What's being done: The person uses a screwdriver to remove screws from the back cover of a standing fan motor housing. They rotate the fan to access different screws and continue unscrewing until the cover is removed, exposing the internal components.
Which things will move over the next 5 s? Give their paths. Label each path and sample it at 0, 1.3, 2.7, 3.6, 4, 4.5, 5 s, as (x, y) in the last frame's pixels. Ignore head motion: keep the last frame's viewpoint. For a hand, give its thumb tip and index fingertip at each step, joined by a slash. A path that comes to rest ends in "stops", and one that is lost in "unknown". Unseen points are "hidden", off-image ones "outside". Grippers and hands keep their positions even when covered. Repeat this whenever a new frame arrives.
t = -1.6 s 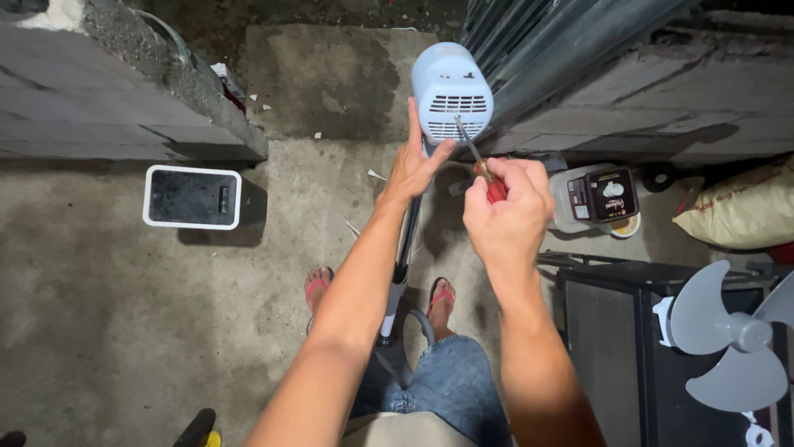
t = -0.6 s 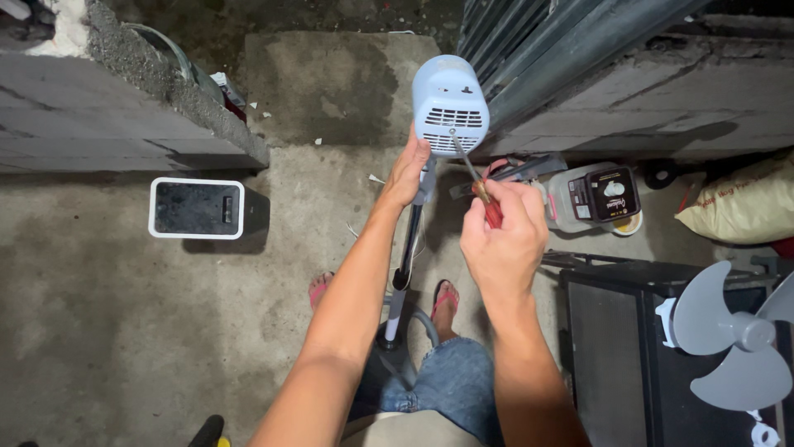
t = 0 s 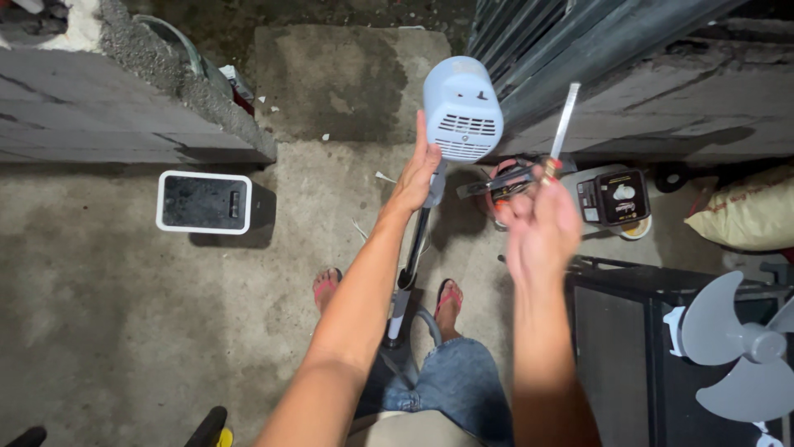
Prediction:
red-handled screwdriver: (553, 159) (510, 131) (482, 189) (471, 175) (457, 176) (460, 175) (458, 166)
right hand: (549, 184)/(541, 168) (486, 138)/(484, 147) (488, 216)/(499, 194) (471, 208)/(476, 181) (453, 205)/(449, 179) (444, 200)/(448, 176) (448, 187)/(462, 169)

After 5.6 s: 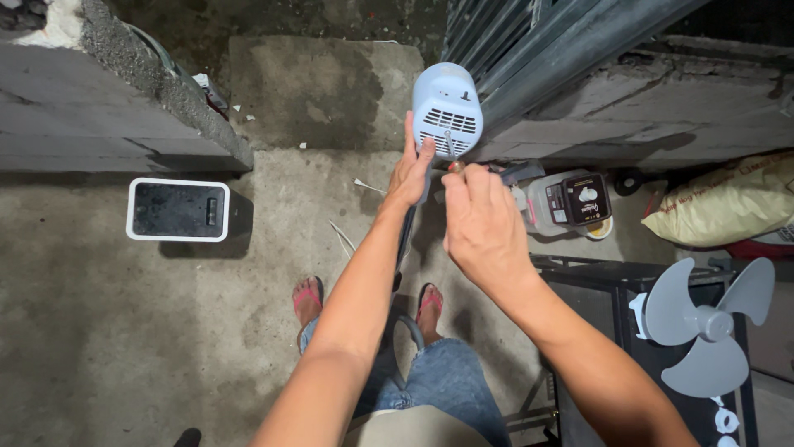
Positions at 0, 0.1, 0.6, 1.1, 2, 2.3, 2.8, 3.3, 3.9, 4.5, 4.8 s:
standing fan with light blue motor housing: (448, 110) (447, 112) (449, 113) (446, 112) (444, 111) (446, 111) (444, 111) (443, 111) (445, 110) (437, 117) (443, 133)
red-handled screwdriver: (454, 165) (456, 165) (460, 163) (458, 160) (456, 165) (453, 158) (456, 158) (453, 160) (455, 154) (458, 176) (478, 215)
left hand: (429, 139)/(406, 114) (429, 139)/(406, 114) (430, 140)/(407, 114) (428, 141)/(404, 115) (429, 141)/(404, 117) (430, 141)/(405, 117) (429, 141)/(405, 118) (427, 141)/(405, 119) (433, 145)/(412, 121) (431, 165)/(420, 159) (432, 177)/(428, 171)
right hand: (453, 201)/(453, 169) (448, 192)/(451, 165) (451, 182)/(465, 161) (459, 185)/(469, 155) (445, 191)/(463, 156) (446, 191)/(462, 151) (442, 194)/(458, 169) (443, 198)/(460, 163) (444, 192)/(462, 158) (447, 206)/(460, 187) (470, 243)/(484, 224)

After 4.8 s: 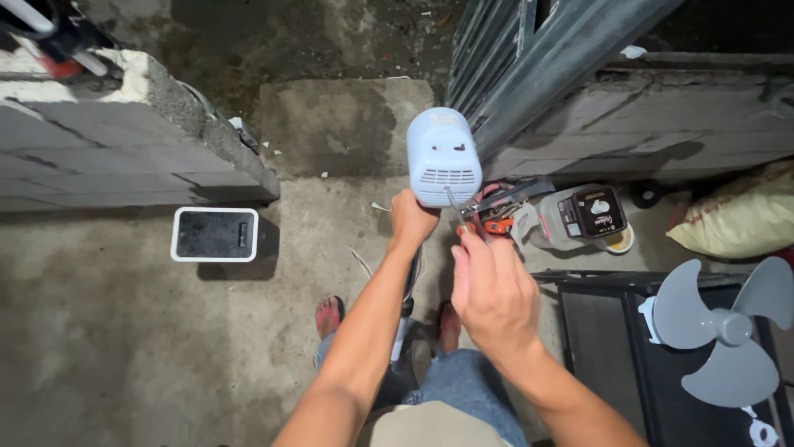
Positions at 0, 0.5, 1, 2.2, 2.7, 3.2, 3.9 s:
standing fan with light blue motor housing: (443, 158) (443, 156) (436, 184) (449, 263) (446, 275) stops
red-handled screwdriver: (463, 225) (486, 275) (501, 307) (521, 356) (515, 368) (512, 364) (497, 344)
left hand: (436, 198)/(432, 193) (436, 198)/(429, 190) (420, 206)/(417, 202) (461, 322)/(452, 287) (460, 307)/(434, 273) stops
right hand: (459, 249)/(467, 232) (487, 300)/(500, 287) (504, 333)/(516, 317) (530, 380)/(534, 363) (527, 391)/(540, 371) (518, 384)/(530, 370) (506, 357)/(499, 351)

